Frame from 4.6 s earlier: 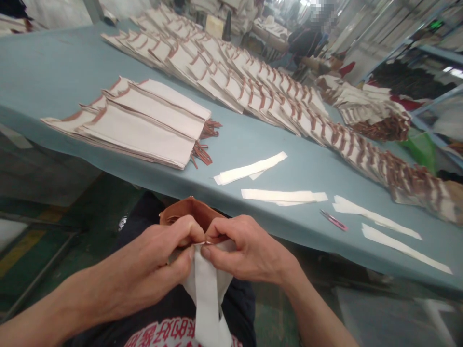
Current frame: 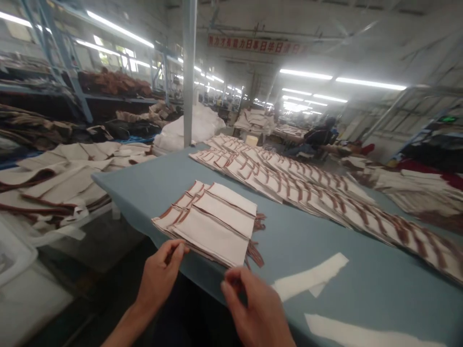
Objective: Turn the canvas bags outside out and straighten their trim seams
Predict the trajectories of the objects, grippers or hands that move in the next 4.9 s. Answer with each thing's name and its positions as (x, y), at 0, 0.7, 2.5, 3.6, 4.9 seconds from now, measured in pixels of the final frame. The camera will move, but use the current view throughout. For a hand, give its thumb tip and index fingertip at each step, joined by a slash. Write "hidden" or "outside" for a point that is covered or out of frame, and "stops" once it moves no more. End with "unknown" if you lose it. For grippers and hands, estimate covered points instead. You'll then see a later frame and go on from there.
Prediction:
cream canvas bag with brown lining: (211, 236) (213, 218) outside outside outside
left hand: (184, 243)/(186, 246) (184, 255)/(193, 257) outside outside outside
right hand: (225, 282)/(222, 285) (232, 202)/(230, 206) outside outside outside

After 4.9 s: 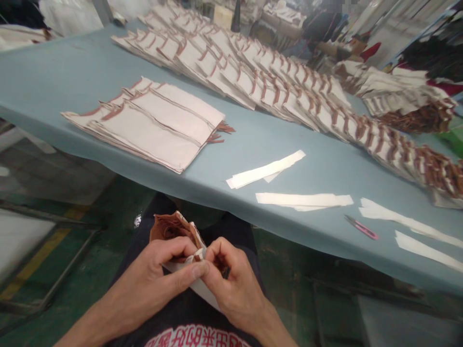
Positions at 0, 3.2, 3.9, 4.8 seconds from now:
cream canvas bag with brown lining: (187, 255) (228, 233) (245, 251) (245, 251)
white fabric strip: (302, 200) (307, 187) (318, 186) (315, 189)
left hand: (204, 261)/(192, 283) (255, 208)/(244, 213) (271, 206)/(274, 196) (260, 208)/(262, 199)
right hand: (191, 263)/(208, 274) (274, 196)/(268, 202) (285, 189)/(277, 202) (277, 194)/(273, 203)

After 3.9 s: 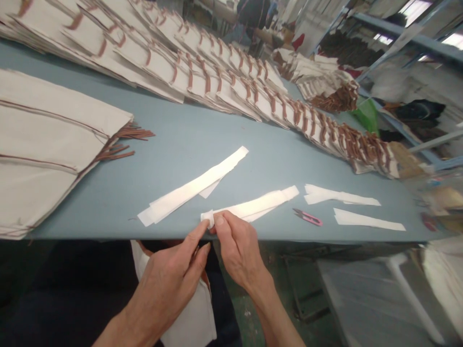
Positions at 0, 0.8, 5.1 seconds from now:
cream canvas bag with brown lining: (184, 308) (184, 308) outside
left hand: (203, 245)/(211, 223) (192, 248)/(199, 228) unknown

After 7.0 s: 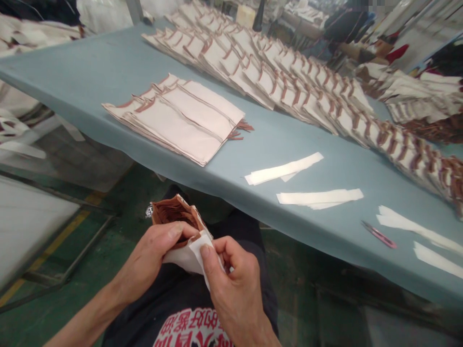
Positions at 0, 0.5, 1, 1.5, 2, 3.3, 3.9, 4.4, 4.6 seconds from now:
cream canvas bag with brown lining: (184, 241) (185, 241) (185, 241) (199, 247) (202, 252) (215, 245) (216, 247) (222, 253) (219, 264)
white fabric strip: (202, 255) (207, 248) (207, 259) (223, 283) (218, 301) (227, 293) (232, 297) (232, 320) (227, 323)
left hand: (188, 227)/(198, 250) (200, 241)/(199, 251) (201, 232)/(192, 248) (211, 248)/(210, 267) (210, 260)/(207, 282) (205, 251)/(228, 256) (207, 248)/(220, 252) (212, 275)/(195, 289) (215, 277)/(197, 301)
right hand: (204, 244)/(203, 263) (206, 245)/(205, 266) (202, 269)/(212, 299) (225, 264)/(227, 228) (203, 277)/(225, 266) (222, 256)/(231, 260) (235, 259)/(237, 265) (226, 280)/(232, 292) (230, 288)/(228, 298)

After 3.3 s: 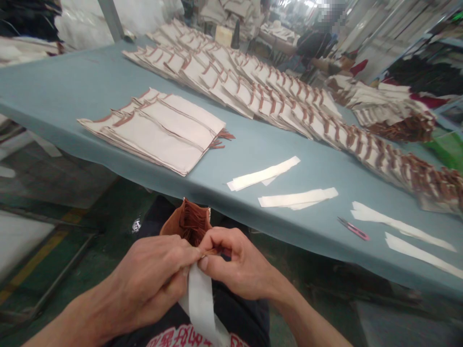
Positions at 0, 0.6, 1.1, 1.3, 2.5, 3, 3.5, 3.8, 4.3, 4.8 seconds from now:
cream canvas bag with brown lining: (191, 255) (191, 257) (198, 262) (195, 274) (192, 268) (234, 287) (222, 285) (213, 287) (191, 295) (176, 304)
white fabric strip: (201, 303) (205, 306) (204, 330) (201, 334) hidden hidden hidden hidden (130, 311) (116, 320)
left hand: (181, 262)/(203, 265) (183, 259)/(195, 262) (188, 286)/(168, 303) (190, 288)/(170, 315) unknown
right hand: (198, 265)/(207, 269) (209, 267)/(210, 273) (200, 289)/(206, 301) (205, 298)/(203, 308) (229, 249)/(225, 254) (273, 267)/(272, 271) (250, 253)/(250, 252) (241, 258)/(247, 254) (200, 283)/(228, 259) (189, 289)/(218, 269)

